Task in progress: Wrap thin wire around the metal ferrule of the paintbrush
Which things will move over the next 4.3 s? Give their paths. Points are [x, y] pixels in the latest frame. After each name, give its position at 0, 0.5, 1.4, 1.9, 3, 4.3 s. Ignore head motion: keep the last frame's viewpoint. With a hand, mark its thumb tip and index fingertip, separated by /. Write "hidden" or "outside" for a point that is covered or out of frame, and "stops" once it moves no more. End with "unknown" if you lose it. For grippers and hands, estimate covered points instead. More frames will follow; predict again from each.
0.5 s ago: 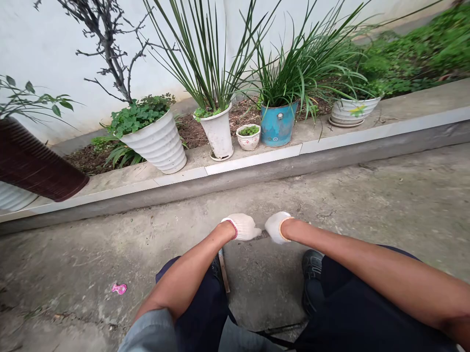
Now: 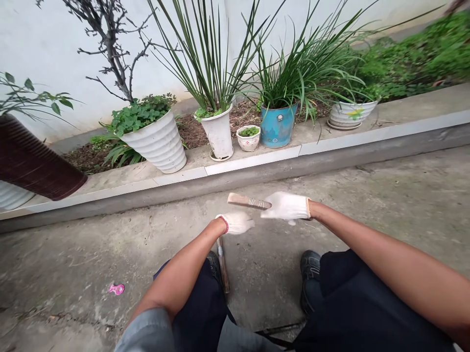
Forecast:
paintbrush with metal ferrule: [258, 203] [259, 232] [258, 209] [258, 197] [258, 194] [258, 209]
thin wire: [253, 205] [255, 230] [253, 237] [257, 206] [254, 197] [253, 209]
left hand: [253, 224]/[248, 228] [256, 216]/[247, 222] [248, 217]/[239, 222] [260, 226]/[251, 231] [255, 224]/[246, 229] [243, 220]/[239, 219]
right hand: [264, 216]/[273, 217] [278, 242]/[275, 237] unknown

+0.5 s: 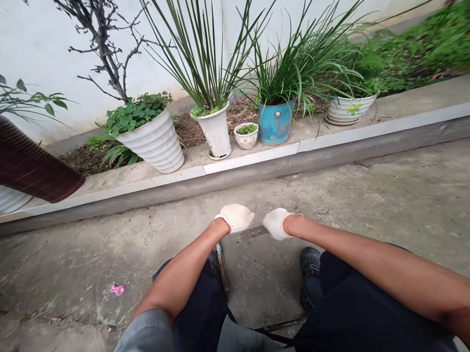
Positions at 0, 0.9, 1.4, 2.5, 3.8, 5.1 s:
paintbrush with metal ferrule: [258, 231] [257, 207] [256, 195] [256, 192] [256, 208] [263, 259]
thin wire: [254, 229] [252, 235] [256, 205] [252, 196] [252, 208] [257, 244]
left hand: [255, 214]/[246, 221] [247, 216]/[238, 221] [259, 225]/[250, 230] [253, 222]/[245, 228] [242, 218]/[238, 218] [249, 228]/[247, 223]

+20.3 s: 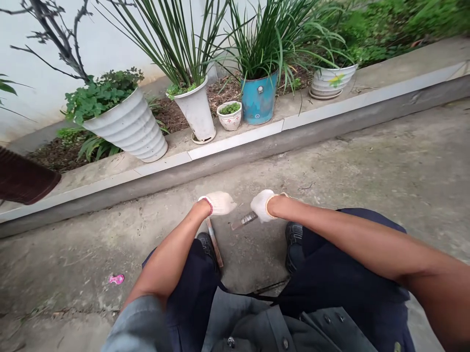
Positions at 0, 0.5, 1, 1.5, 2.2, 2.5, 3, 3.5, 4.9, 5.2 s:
paintbrush with metal ferrule: [249, 218] [238, 179] [248, 205] [236, 206] [238, 178] [242, 224] [240, 185] [243, 225] [240, 213] [250, 210]
thin wire: [245, 217] [235, 181] [234, 193] [233, 206] [235, 181] [236, 217] [240, 192] [239, 224] [237, 213] [248, 210]
left hand: [239, 208]/[230, 211] [230, 203]/[223, 209] unknown
right hand: [265, 221]/[264, 216] [243, 193]/[253, 191] [262, 211]/[262, 205] [245, 218]/[253, 213] [243, 190]/[252, 188] [259, 234]/[263, 226] [250, 197]/[256, 193] [258, 237]/[262, 229] [255, 226]/[261, 221] [269, 212]/[265, 209]

